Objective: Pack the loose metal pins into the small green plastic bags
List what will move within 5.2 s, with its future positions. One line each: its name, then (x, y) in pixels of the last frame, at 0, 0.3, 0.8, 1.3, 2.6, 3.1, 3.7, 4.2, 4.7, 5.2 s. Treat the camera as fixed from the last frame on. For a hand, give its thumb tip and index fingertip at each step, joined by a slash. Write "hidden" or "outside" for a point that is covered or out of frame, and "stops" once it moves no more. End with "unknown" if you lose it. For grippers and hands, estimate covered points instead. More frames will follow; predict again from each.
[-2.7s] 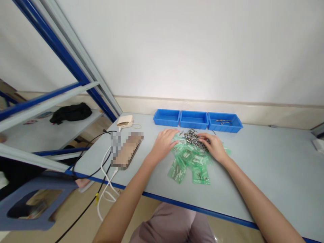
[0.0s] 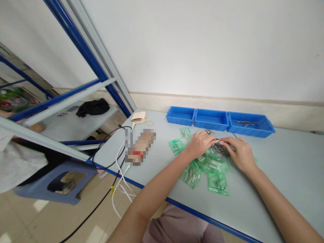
metal pin: (219, 141) (218, 140) (217, 139) (233, 124) hidden hidden hidden hidden hidden hidden
left hand: (217, 142)/(213, 142) (217, 141)/(212, 143) (216, 138)/(213, 144) (207, 130)/(206, 139) (209, 133)/(206, 142) (208, 133)/(205, 139) (213, 137)/(208, 140) (216, 147)/(214, 145) (215, 144)/(212, 144) (215, 142)/(211, 142)
right hand: (221, 143)/(218, 142) (220, 143)/(218, 140) (220, 143)/(217, 140) (235, 124)/(231, 125) unknown

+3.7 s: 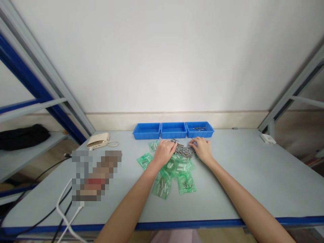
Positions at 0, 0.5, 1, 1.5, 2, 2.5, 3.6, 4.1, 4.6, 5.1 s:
left hand: (177, 144)/(175, 149) (182, 153)/(180, 152) (180, 151)/(178, 151) (180, 149)/(178, 150) (179, 149)/(177, 150) (182, 151)/(179, 149) (180, 148)/(180, 148) (183, 150)/(181, 147) (182, 150)/(182, 147) (181, 149)/(179, 151)
right hand: (190, 143)/(190, 145) (183, 150)/(183, 151) (187, 153)/(186, 153) (187, 153)/(184, 151) (183, 154)/(179, 153) (182, 149)/(181, 150) (186, 145)/(183, 148) (185, 145)/(184, 149) (186, 143)/(185, 149) (184, 147)/(183, 149)

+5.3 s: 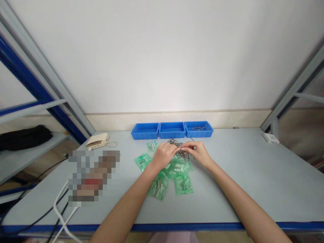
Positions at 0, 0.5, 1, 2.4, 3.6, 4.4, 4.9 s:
metal pin: (180, 148) (195, 126) hidden hidden hidden hidden hidden
metal pin: hidden hidden hidden (178, 143) (178, 143) (195, 128) hidden
left hand: (178, 149)/(176, 151) (165, 137)/(166, 145) (170, 140)/(169, 149) (176, 147)/(175, 147) (175, 145)/(174, 147) (169, 139)/(168, 145) (173, 143)/(172, 145)
right hand: (182, 148)/(180, 149) (196, 123)/(197, 126) (181, 144)/(181, 144) (179, 143)/(179, 143) (179, 143)/(179, 147) (196, 125)/(196, 126) (181, 146)/(180, 146)

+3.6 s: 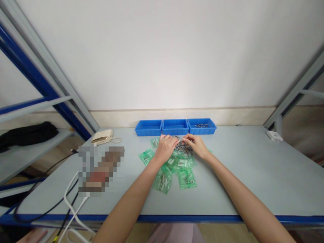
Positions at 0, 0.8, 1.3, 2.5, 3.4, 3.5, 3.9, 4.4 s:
metal pin: (181, 139) (198, 125) hidden hidden hidden hidden hidden hidden
left hand: (178, 141)/(177, 143) (173, 135)/(171, 142) (177, 140)/(175, 141) (180, 144)/(178, 144) stops
right hand: (183, 139)/(182, 143) (199, 122)/(199, 123) (183, 143)/(183, 143) (183, 141)/(182, 146) (184, 141)/(183, 143) (184, 140)/(183, 145) (183, 142)/(183, 145) (185, 138)/(185, 141)

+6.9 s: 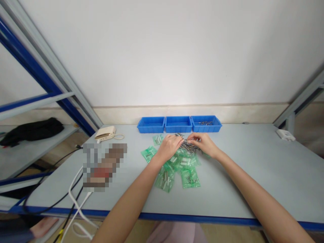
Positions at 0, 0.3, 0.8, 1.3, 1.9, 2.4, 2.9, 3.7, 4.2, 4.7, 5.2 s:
metal pin: (186, 140) (186, 140) (186, 139) (186, 140) (186, 140) (192, 135) (198, 124) hidden hidden hidden hidden
left hand: (182, 140)/(180, 143) (183, 141)/(181, 142) (184, 142)/(182, 142) (185, 143)/(183, 141) (185, 142)/(182, 142) (184, 142)/(179, 145) (183, 141)/(178, 145) (186, 146)/(185, 141) (185, 143)/(181, 144) stops
right hand: (187, 141)/(187, 142) (188, 140)/(187, 143) (188, 139)/(188, 144) (188, 140)/(188, 142) (188, 140)/(189, 143) (191, 134)/(192, 138) (199, 125)/(197, 125) (189, 145)/(189, 144) (188, 145)/(187, 144) (188, 141)/(188, 142) (189, 142)/(189, 142)

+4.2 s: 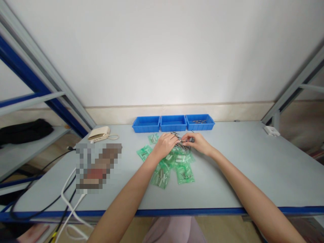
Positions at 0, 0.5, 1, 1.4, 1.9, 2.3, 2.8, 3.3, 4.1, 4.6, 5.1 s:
left hand: (180, 141)/(176, 143) (180, 141)/(177, 143) (179, 141)/(176, 143) (179, 141)/(177, 143) (180, 141)/(177, 142) (180, 142)/(177, 141) (180, 142)/(177, 142) (180, 142)/(176, 143) (170, 133)/(167, 138) (173, 137)/(170, 139) (177, 141)/(176, 141)

